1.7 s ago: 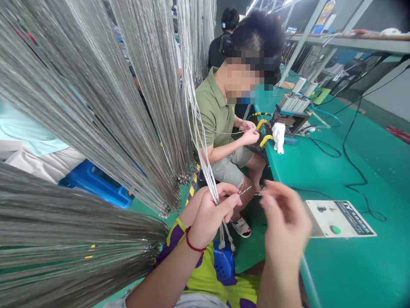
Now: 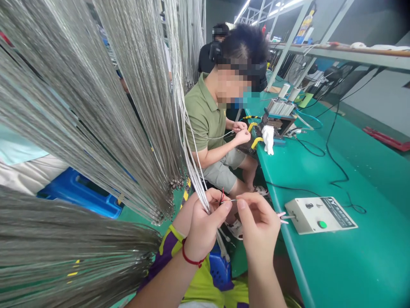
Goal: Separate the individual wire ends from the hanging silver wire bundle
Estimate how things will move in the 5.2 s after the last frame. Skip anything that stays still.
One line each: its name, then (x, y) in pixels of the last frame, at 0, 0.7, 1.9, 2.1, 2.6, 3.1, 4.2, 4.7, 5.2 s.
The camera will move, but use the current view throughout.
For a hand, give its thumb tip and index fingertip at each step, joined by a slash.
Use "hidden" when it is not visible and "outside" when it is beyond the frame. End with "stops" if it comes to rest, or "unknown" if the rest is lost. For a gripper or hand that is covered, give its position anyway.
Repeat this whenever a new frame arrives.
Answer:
silver cable with exposed wire ends: (225, 201) (228, 202) (229, 212) (231, 213) (235, 215) (224, 203) (230, 202) (229, 202) (230, 205)
left hand: (232, 201)/(227, 204) (234, 203)/(229, 207) (232, 216)/(228, 215) (234, 216)/(228, 216) (238, 218)/(232, 218) (219, 197)/(221, 198) (228, 202)/(229, 201) (228, 198)/(227, 198) (232, 202)/(230, 202)
right hand: (238, 200)/(236, 201) (242, 203)/(235, 203) (243, 221)/(241, 216) (241, 220)/(242, 217) (241, 214)/(243, 219) (240, 204)/(239, 204) (248, 200)/(248, 204) (244, 213)/(244, 221) (233, 210)/(230, 202)

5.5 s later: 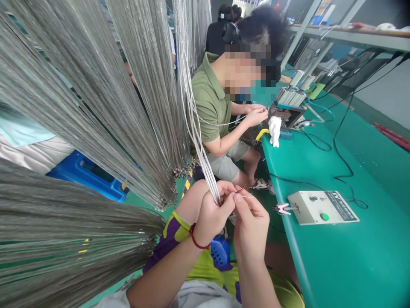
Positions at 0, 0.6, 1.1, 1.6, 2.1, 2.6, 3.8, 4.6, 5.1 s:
silver cable with exposed wire ends: (235, 193) (239, 194) (242, 196) (245, 196) (237, 194) (237, 197) (245, 193) (251, 196) (239, 187)
left hand: (239, 192)/(236, 192) (241, 197)/(236, 191) (242, 197)/(243, 192) (246, 198)/(243, 195) (238, 189)/(235, 194) (237, 191)/(234, 194) (247, 192)/(246, 202) (249, 196)/(250, 206) (237, 187)/(240, 189)
right hand: (236, 195)/(236, 192) (238, 196)/(239, 194) (241, 198)/(241, 203) (251, 194)/(250, 202) (241, 195)/(241, 196) (239, 202)/(236, 200) (247, 190)/(248, 200) (269, 181)/(267, 188) (242, 192)/(241, 188)

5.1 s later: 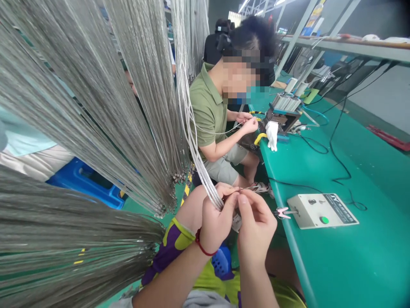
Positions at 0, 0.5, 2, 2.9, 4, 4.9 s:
silver cable with exposed wire ends: (239, 193) (243, 193) (249, 201) (242, 198) (249, 197) (240, 194)
left hand: (237, 193)/(240, 195) (239, 197)/(247, 199) (247, 207)/(251, 210) (241, 195)/(238, 207) (249, 201)/(252, 205) (241, 191)/(236, 202)
right hand: (241, 198)/(241, 194) (242, 194)/(241, 196) (262, 182)/(263, 192) (242, 197)/(243, 198) (255, 192)/(255, 200) (240, 193)/(242, 197)

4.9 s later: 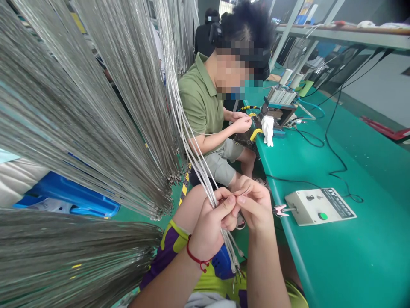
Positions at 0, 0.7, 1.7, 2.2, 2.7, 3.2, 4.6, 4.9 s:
bunch of silver cables: (203, 175) (204, 183) (200, 185) (207, 185) (209, 183) (208, 179) stops
silver cable with exposed wire ends: (236, 196) (244, 207) (236, 200) (241, 201) (246, 207) (241, 201) stops
left hand: (237, 194)/(232, 205) (242, 207)/(237, 216) (240, 199)/(237, 202) (241, 203)/(243, 208) (244, 206)/(241, 213) (241, 200)/(235, 209) (238, 200)/(231, 208) (239, 202)/(231, 209)
right hand: (236, 196)/(239, 200) (254, 194)/(257, 204) (241, 199)/(239, 197) (247, 197)/(245, 204) (282, 185)/(279, 190) (244, 199)/(246, 201) (246, 192)/(245, 197) (247, 189)/(249, 195)

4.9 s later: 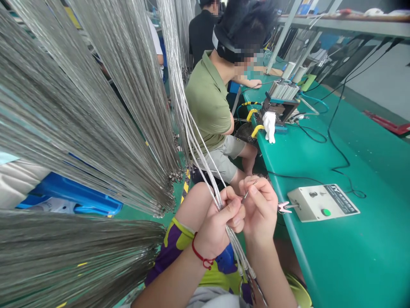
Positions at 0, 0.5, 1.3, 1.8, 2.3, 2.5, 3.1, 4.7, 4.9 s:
bunch of silver cables: (209, 178) (202, 175) (207, 181) (208, 178) (206, 175) (209, 175) (205, 174) (189, 174) (183, 178)
silver cable with exposed wire ends: hidden hidden (242, 189) (239, 174) hidden hidden (255, 168) (233, 226) (212, 194)
left hand: (242, 200)/(234, 208) (237, 193)/(230, 196) (243, 200)/(234, 206) (242, 201)/(233, 205) (238, 195)/(231, 202) (240, 198)/(233, 203) (237, 192)/(231, 197) (212, 184)/(218, 184) (205, 186)/(211, 192)
right hand: (250, 186)/(252, 193) (243, 191)/(242, 183) (245, 191)/(243, 194) (252, 184)/(254, 190) (259, 188)/(249, 184) (250, 194)/(242, 192) (249, 174)/(244, 174) (227, 187)/(219, 193) (232, 186)/(227, 186)

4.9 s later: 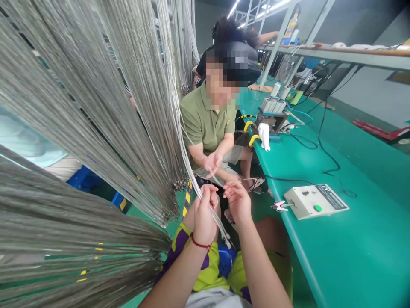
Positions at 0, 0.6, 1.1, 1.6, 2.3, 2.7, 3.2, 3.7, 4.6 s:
bunch of silver cables: (192, 178) (194, 173) (196, 167) (201, 173) (205, 178) (204, 179) (206, 180) (209, 179) (204, 173)
silver cable with exposed wire ends: (218, 182) (240, 133) stops
silver cable with exposed wire ends: hidden (227, 233) (258, 218) (228, 189) (234, 193) (234, 192) (235, 200) (236, 202) (228, 192)
left hand: (210, 184)/(216, 191) (208, 183)/(218, 190) (209, 179)/(220, 190) (230, 192)/(233, 189) (239, 196)/(237, 197) (236, 194)/(233, 194) (231, 201)/(235, 204) (232, 201)/(236, 210) (226, 190)/(226, 195)
right hand: (233, 186)/(229, 187) (226, 210)/(222, 215) (255, 213)/(248, 207) (223, 205)/(220, 214) (236, 188)/(236, 187) (235, 190)/(236, 191) (236, 191)/(237, 195) (236, 197)/(236, 201) (235, 188)/(234, 192)

